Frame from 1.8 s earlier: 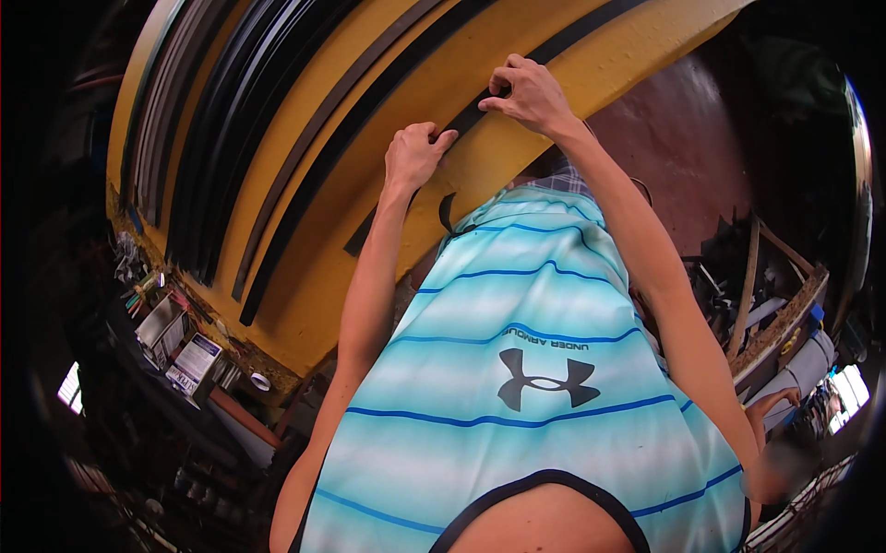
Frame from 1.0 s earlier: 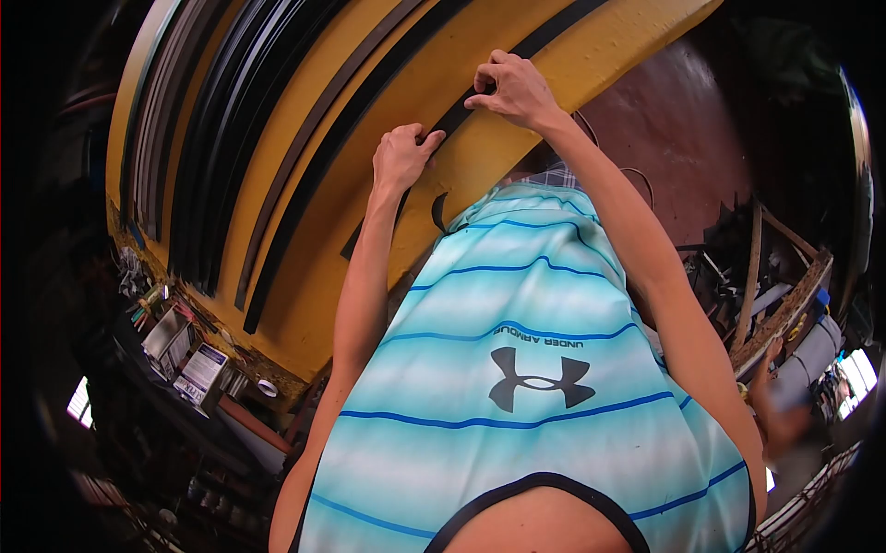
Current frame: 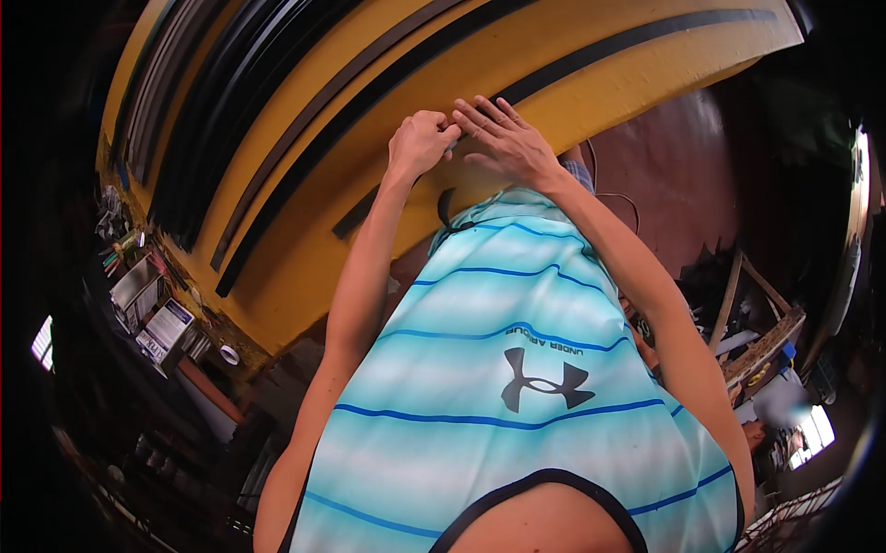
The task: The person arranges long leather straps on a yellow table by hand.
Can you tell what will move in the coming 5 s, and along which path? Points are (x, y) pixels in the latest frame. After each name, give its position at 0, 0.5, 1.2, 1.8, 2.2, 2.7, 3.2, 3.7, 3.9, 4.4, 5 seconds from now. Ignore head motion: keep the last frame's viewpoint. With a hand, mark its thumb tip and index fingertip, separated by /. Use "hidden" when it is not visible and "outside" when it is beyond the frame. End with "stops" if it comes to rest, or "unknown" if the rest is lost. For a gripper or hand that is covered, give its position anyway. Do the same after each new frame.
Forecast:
long black leather strap: (515, 93) (510, 96) (536, 78) (514, 92) (512, 91) (508, 92) (494, 102) stops
left hand: (460, 127)/(447, 143) (463, 124)/(449, 139) (455, 147)/(455, 145) (460, 127)/(452, 118) (456, 142)/(443, 130) (455, 135)/(444, 138) (447, 131)/(438, 142) (452, 135)/(433, 148) stops
right hand: (466, 158)/(454, 113) (515, 107)/(509, 67) (501, 114)/(475, 101) (530, 97)/(508, 79) (527, 97)/(506, 80) (527, 95)/(506, 78) (504, 101)/(510, 88) (488, 108)/(509, 93) stops

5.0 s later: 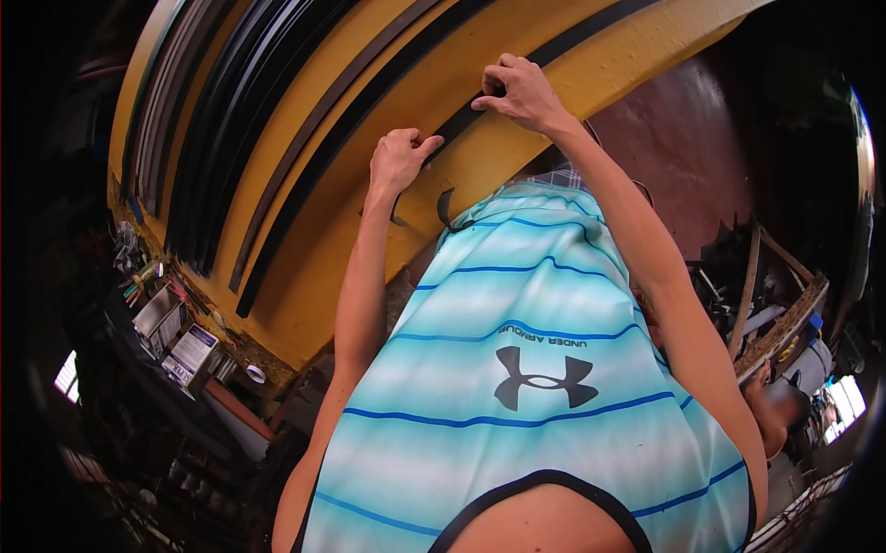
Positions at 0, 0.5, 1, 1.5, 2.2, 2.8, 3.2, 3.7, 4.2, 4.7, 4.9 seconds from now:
long black leather strap: (485, 97) (484, 96) (517, 71) (495, 91) (506, 80) (513, 64) (485, 86) (524, 58) (522, 57) (522, 55) (498, 77)
left hand: (441, 139)/(426, 154) (440, 139)/(425, 156) (442, 138)/(426, 154) (441, 139)/(427, 155) (442, 137)/(429, 156) (431, 159)/(434, 146) (431, 117)/(434, 138) (497, 87)/(491, 113) (493, 88)/(483, 110) (500, 71)/(487, 95) (448, 116)/(433, 143)
right hand: (475, 105)/(493, 88) (475, 105)/(493, 89) (473, 118)/(471, 98) (494, 125)/(474, 93) (463, 136)/(442, 124) (479, 115)/(455, 103) (466, 126)/(487, 63) (456, 134)/(487, 67) (449, 129)/(489, 64) (450, 132)/(479, 73) (458, 129)/(474, 68)

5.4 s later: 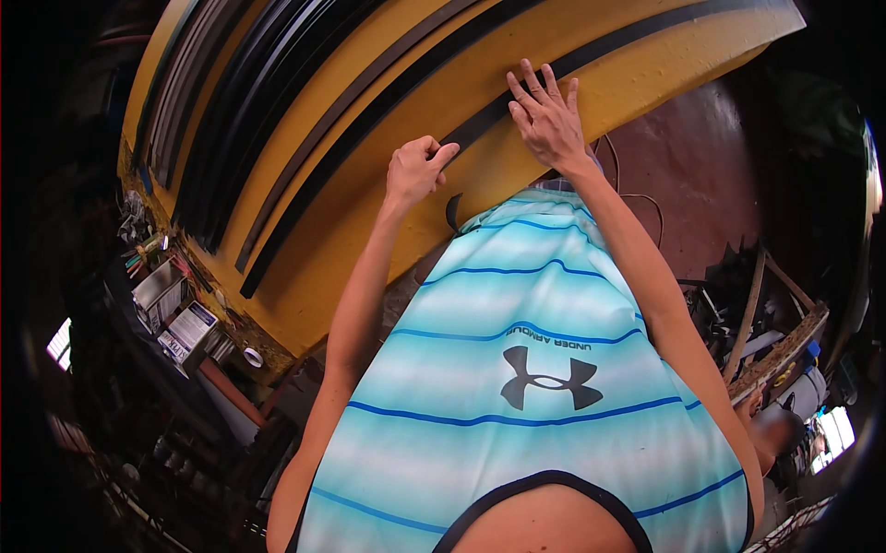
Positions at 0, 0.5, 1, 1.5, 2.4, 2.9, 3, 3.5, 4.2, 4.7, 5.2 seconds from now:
long black leather strap: (519, 94) (516, 93) (515, 95) (530, 83) (540, 75) (542, 75) (542, 75) (535, 81) (546, 74) (543, 76) (531, 82)
left hand: (456, 145)/(442, 163) (453, 144)/(439, 160) (452, 143)/(438, 159) (453, 142)/(438, 160) (452, 143)/(438, 160) (451, 145)/(437, 161) (451, 145)/(437, 161) (451, 144)/(434, 163) (453, 146)/(444, 163) (449, 144)/(440, 164) (447, 163)/(453, 149)

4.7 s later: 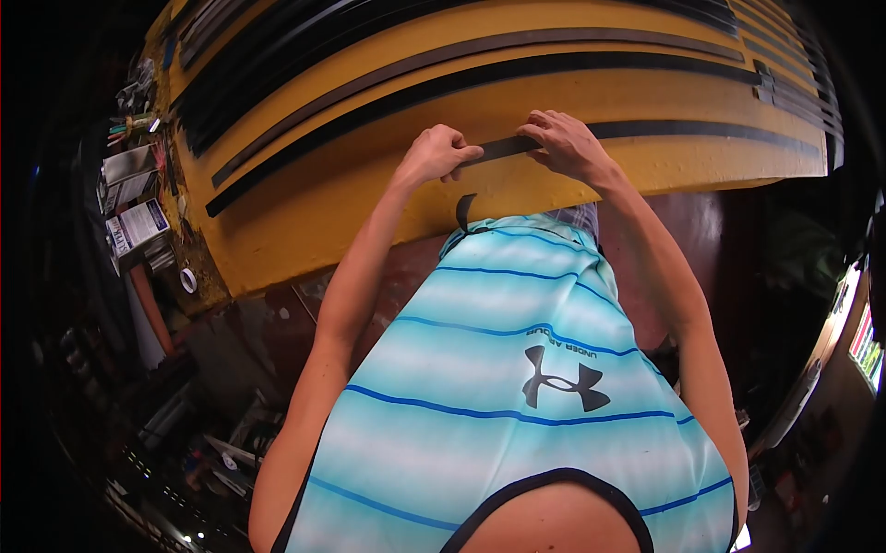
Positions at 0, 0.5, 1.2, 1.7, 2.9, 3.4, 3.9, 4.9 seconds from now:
long black leather strap: (588, 130) (576, 130) (578, 125) (562, 126) stops
left hand: (481, 150)/(463, 164) (473, 166)/(481, 156) (480, 122)/(475, 111) (484, 144)/(491, 134) (470, 141)/(464, 133) stops
right hand: (534, 154)/(523, 134) (574, 143)/(562, 122) (504, 148)/(502, 117) (488, 150)/(487, 125) (504, 149)/(497, 129) (500, 143)/(498, 128) (496, 140)/(500, 132) (489, 142)/(500, 135)

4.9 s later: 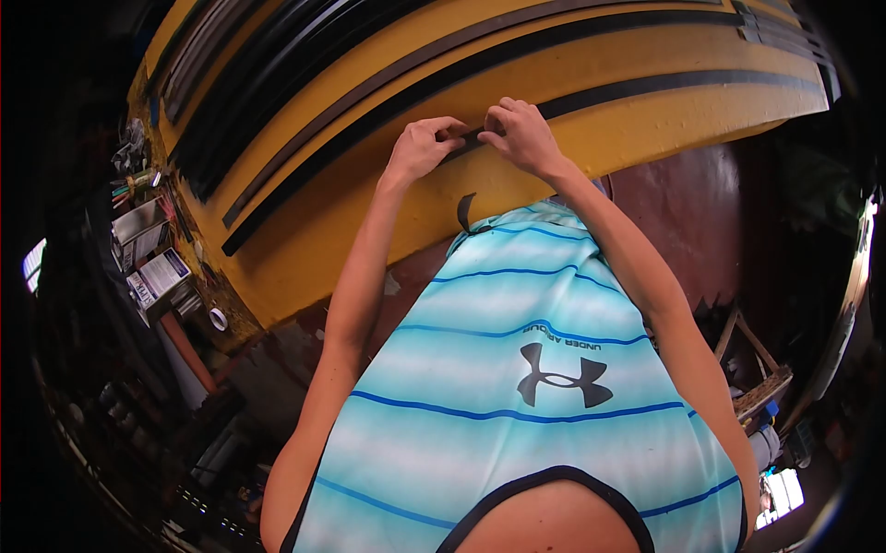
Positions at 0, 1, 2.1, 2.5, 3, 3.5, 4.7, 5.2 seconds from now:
long black leather strap: (554, 108) (551, 109) (544, 110) (547, 110) (544, 110) (544, 109) (578, 100) (578, 100)
left hand: (460, 144)/(461, 128) (440, 152)/(448, 136) (440, 151)/(445, 136) (424, 160)/(427, 144) (418, 160)/(424, 146) (418, 158)/(424, 147) (499, 158)/(470, 120) (444, 176)/(431, 152)
right hand: (481, 136)/(491, 127) (471, 139)/(480, 122) (460, 145)/(466, 126) (460, 145)/(466, 126) (460, 146)/(467, 128) (460, 146)/(467, 128) (516, 142)/(502, 108) (523, 144)/(507, 112)

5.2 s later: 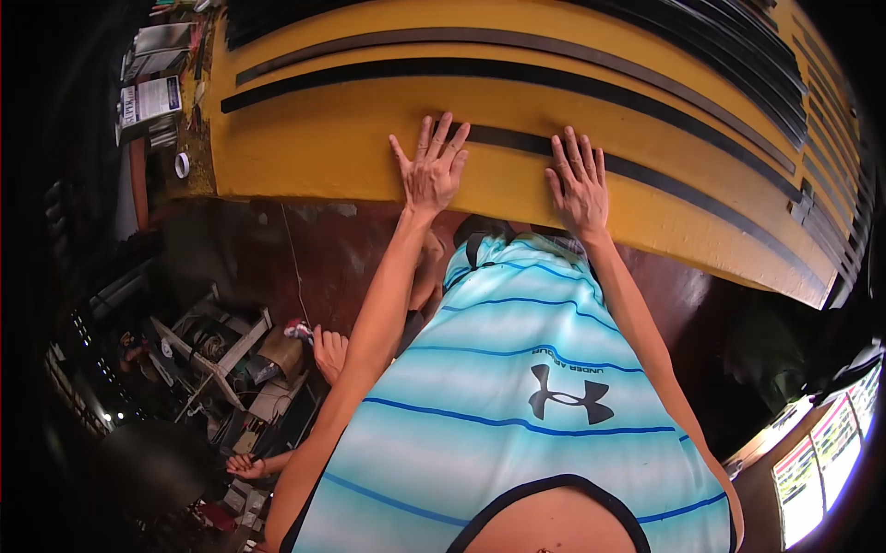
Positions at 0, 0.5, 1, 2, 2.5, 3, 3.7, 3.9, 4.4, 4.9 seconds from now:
long black leather strap: (616, 165) (616, 165) (616, 165) (614, 161) (608, 164) (556, 138) (548, 71) (544, 74) (491, 66) (483, 66)
left hand: (464, 153)/(466, 126) (505, 160)/(503, 128) (410, 141)/(400, 116) (455, 142)/(463, 118) (378, 146)/(391, 119) (248, 137)/(250, 116) (251, 101)/(252, 83) (252, 102)/(253, 83) (275, 99)/(276, 65) (312, 89)/(316, 65)
right hand: (549, 171)/(554, 136) (547, 172)/(555, 135) (549, 171)/(554, 138) (538, 149)/(535, 146) (559, 143)/(566, 139) (762, 218)/(761, 208) (704, 147)/(731, 158) (688, 144)/(728, 143) (671, 133)/(683, 102) (637, 119)/(636, 91)

